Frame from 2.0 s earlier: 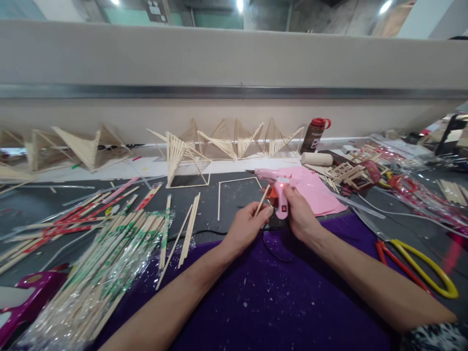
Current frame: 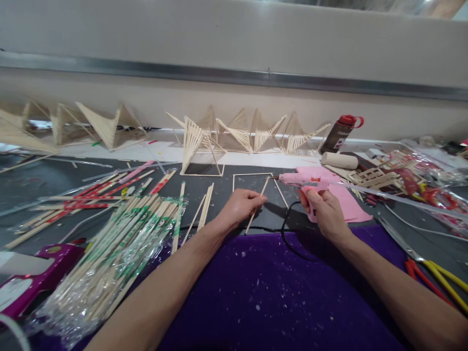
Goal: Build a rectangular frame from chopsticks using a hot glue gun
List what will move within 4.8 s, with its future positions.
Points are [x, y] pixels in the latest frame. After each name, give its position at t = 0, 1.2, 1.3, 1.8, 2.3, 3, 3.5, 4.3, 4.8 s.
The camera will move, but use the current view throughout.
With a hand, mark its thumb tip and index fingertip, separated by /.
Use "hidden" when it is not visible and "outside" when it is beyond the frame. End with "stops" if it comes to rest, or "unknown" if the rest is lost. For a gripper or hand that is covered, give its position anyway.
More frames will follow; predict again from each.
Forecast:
pink hot glue gun: [306, 181] [307, 181] [308, 181] [303, 186] [307, 182] [307, 182] [305, 183] [297, 191] [293, 192]
single wooden chopstick: [257, 205] [257, 206] [257, 205] [257, 204] [258, 206] [259, 207] [259, 207] [238, 177] [236, 176]
left hand: [268, 199]/[268, 205] [270, 200]/[268, 208] [270, 200]/[268, 208] [268, 199]/[268, 205] [267, 199]/[270, 205] [267, 201]/[270, 206] [268, 201]/[270, 206] [237, 169]/[241, 173] [237, 169]/[240, 172]
right hand: [307, 190]/[303, 201] [307, 190]/[303, 201] [306, 191]/[302, 201] [302, 194]/[299, 208] [306, 191]/[302, 203] [306, 190]/[305, 204] [304, 191]/[305, 207] [299, 199]/[295, 212] [295, 201]/[292, 213]

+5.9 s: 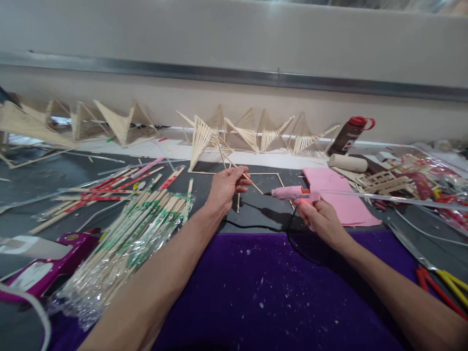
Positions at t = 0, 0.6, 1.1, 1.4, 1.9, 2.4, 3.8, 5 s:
pink hot glue gun: [298, 195] [298, 195] [298, 195] [298, 196] [297, 197] [304, 188] [335, 187] [334, 190]
single wooden chopstick: [244, 175] [245, 175] [244, 176] [243, 175] [243, 175] [248, 178] [256, 179] [264, 173]
left hand: [244, 168]/[248, 171] [245, 169]/[249, 172] [245, 169]/[249, 172] [246, 170]/[249, 172] [245, 169]/[248, 172] [246, 169]/[250, 171] [260, 176]/[262, 178] [267, 180]/[270, 178]
right hand: [300, 203]/[304, 219] [299, 203]/[303, 218] [300, 203]/[301, 218] [299, 204]/[305, 221] [298, 204]/[306, 223] [306, 193]/[302, 204] [347, 195]/[349, 200] [342, 186]/[342, 186]

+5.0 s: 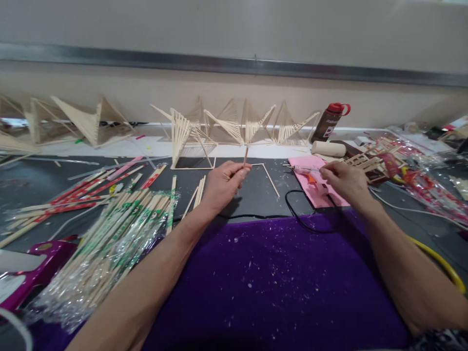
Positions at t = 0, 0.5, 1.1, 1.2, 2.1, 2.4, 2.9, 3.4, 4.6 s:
single wooden chopstick: [244, 164] [253, 191] [256, 195] [256, 195] stops
left hand: [247, 171]/[251, 169] [255, 195]/[250, 196] [257, 195]/[252, 197] [257, 195]/[253, 197] [260, 197]/[254, 199] [259, 196]/[254, 200] [254, 198]/[254, 201] [259, 197]/[255, 198] [258, 196]/[256, 199]
right hand: [321, 171]/[321, 172] [288, 181]/[285, 182] [284, 186]/[281, 187] [283, 188]/[280, 189] [284, 195]/[279, 195] stops

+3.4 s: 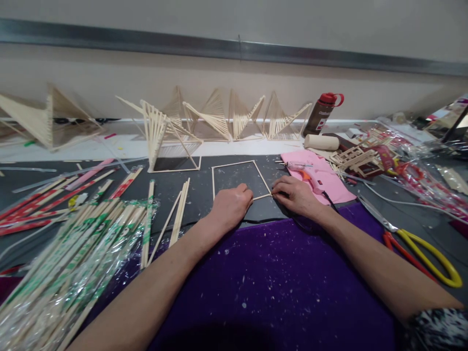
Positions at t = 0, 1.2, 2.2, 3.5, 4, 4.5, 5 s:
left hand: [252, 200]/[247, 201] [250, 199]/[248, 203] [249, 201]/[250, 203] [215, 208]/[219, 206] stops

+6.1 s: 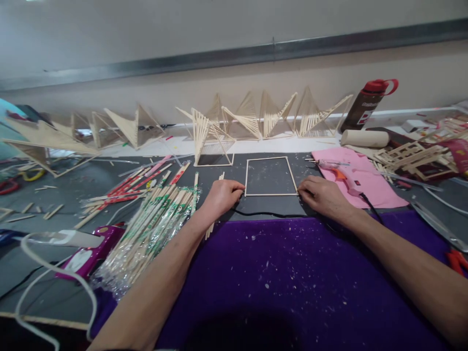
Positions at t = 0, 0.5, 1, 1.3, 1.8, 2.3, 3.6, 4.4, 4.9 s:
single wooden chopstick: [271, 195] [271, 194] [271, 194] [267, 195] [269, 195] [273, 196] [266, 184] [255, 177] [250, 179]
left hand: [240, 191]/[246, 191] [243, 193]/[245, 194] [236, 189]/[240, 188] [241, 197]/[246, 190] [243, 197]/[249, 194] [248, 192]/[250, 189] [251, 180]/[249, 174] [251, 175]/[254, 172] [247, 175]/[251, 173]
right hand: [303, 191]/[301, 195] [308, 188]/[299, 188] [304, 190]/[298, 189] [292, 198]/[285, 194] [288, 198]/[281, 197] [304, 182]/[295, 179] [296, 192]/[290, 195] [303, 183]/[295, 184] [327, 169]/[320, 165]

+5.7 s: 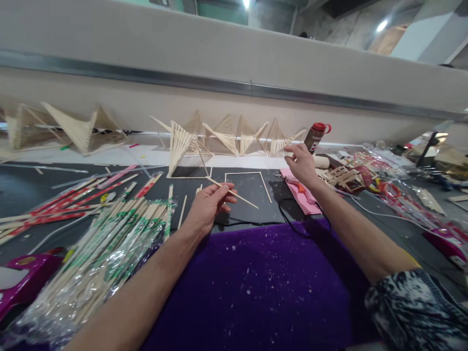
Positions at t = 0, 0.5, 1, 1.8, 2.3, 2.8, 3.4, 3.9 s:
single wooden chopstick: [233, 193] [239, 201] [237, 198] [243, 197] [251, 194] [251, 196] [245, 201] [252, 208]
left hand: [230, 189]/[233, 188] [237, 193]/[240, 194] [235, 192]/[238, 192] [225, 185]/[229, 185] [220, 203]/[223, 202] [224, 210]/[227, 210] [223, 190]/[228, 184] [275, 156]/[281, 148]
right hand: [287, 158]/[282, 151] [303, 171]/[299, 168] [264, 214]/[257, 215] [267, 210]/[263, 212] [273, 208]/[271, 213] [272, 210]/[271, 214] [267, 213]/[265, 216] [267, 214]/[266, 216]

